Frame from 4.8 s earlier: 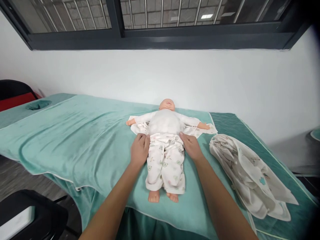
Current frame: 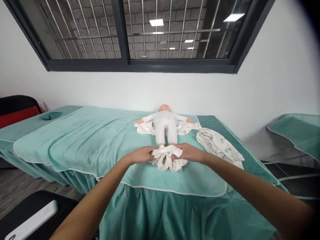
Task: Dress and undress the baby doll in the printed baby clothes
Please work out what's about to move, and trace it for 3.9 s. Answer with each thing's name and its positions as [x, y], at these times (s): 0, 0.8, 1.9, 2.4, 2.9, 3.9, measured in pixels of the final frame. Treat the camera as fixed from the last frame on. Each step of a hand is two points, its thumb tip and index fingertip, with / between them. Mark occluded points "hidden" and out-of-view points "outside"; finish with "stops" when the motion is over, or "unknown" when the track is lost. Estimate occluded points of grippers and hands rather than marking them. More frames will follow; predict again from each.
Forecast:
baby doll: [165, 121] [165, 121] [165, 121] [165, 121] [165, 122] [125, 120]
green-printed baby pants: [167, 157] [180, 144] [177, 127] [146, 154] [144, 148] [144, 148]
left hand: [153, 159]/[154, 159] [185, 118]/[182, 110] [184, 110]/[172, 97] [141, 130]/[140, 126] [159, 119]/[162, 122] [119, 121]/[118, 121]
right hand: [172, 159]/[169, 156] [189, 116]/[193, 103] [175, 98]/[178, 98] [166, 114]/[170, 110] [163, 109]/[167, 111] unknown

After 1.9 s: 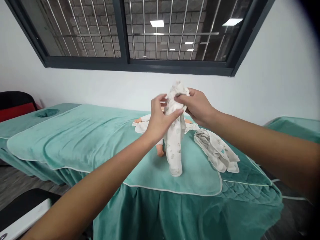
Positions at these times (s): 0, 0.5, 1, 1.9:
baby doll: [159, 141] [159, 141] [157, 118] [123, 119]
green-printed baby pants: [174, 127] [144, 153] [141, 147] [141, 147]
left hand: [182, 110]/[171, 97] [140, 129]/[138, 125] [157, 119]/[160, 122] [117, 120]/[116, 120]
right hand: [174, 98]/[177, 98] [164, 114]/[169, 110] [162, 109]/[166, 111] unknown

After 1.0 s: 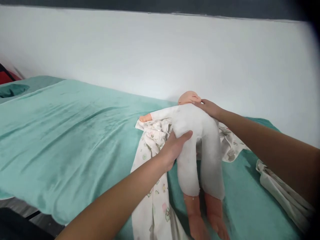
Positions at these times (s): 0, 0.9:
baby doll: [195, 130] [118, 117]
left hand: [192, 131]/[191, 130] [105, 119]/[105, 118]

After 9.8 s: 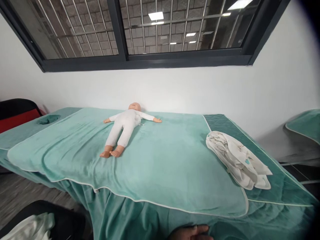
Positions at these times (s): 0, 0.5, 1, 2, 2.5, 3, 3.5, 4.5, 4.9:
white wrap baby shirt: [231, 161] [231, 161] [231, 161] [231, 161] [227, 155] [203, 165] [184, 159] [195, 161] [198, 162]
white baby garment with teal patch: [243, 158] [243, 158] [243, 158] [235, 147] [234, 149] [195, 138] [164, 141] [234, 155] [234, 153]

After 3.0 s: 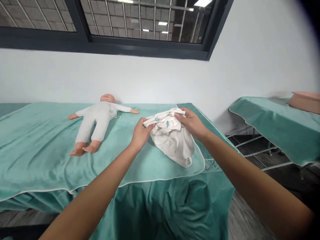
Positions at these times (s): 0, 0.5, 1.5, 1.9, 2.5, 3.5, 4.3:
white wrap baby shirt: [174, 143] [158, 141] [170, 143] [172, 144] [169, 142] [156, 130] [153, 137]
white baby garment with teal patch: [166, 122] [140, 127] [197, 134] [197, 133] [199, 133] [204, 136] [204, 136]
left hand: [154, 124]/[150, 124] [132, 113]/[132, 115] [153, 130]/[152, 126] [156, 128]/[155, 125] [156, 127]/[155, 125] [128, 115]/[126, 113] [129, 125]/[125, 122]
right hand: [176, 114]/[175, 115] [145, 144]/[154, 118] [201, 136]/[201, 131] [201, 136]/[201, 130] [201, 142]/[202, 129] [178, 113]/[177, 113] [176, 123]/[172, 118]

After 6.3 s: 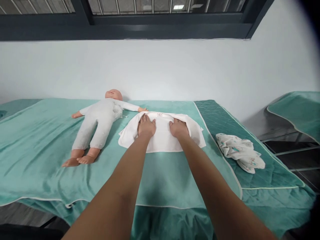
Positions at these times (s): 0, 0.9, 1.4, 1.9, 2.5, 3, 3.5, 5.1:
white wrap baby shirt: [162, 133] [163, 132] [162, 133] [161, 134] [161, 135] [165, 134] [169, 134] [165, 135]
left hand: [154, 119]/[147, 115] [153, 120]/[146, 115] [152, 128]/[148, 123] [151, 139]/[151, 132] [124, 136]/[121, 135] [117, 126]/[117, 125] [119, 130]/[121, 123] [127, 136]/[127, 133]
right hand: [171, 121]/[175, 118] [172, 122]/[177, 118] [168, 127]/[166, 123] [173, 135]/[170, 129] [166, 145]/[165, 134] [142, 127]/[143, 121] [137, 136]/[140, 127] [212, 120]/[215, 117]

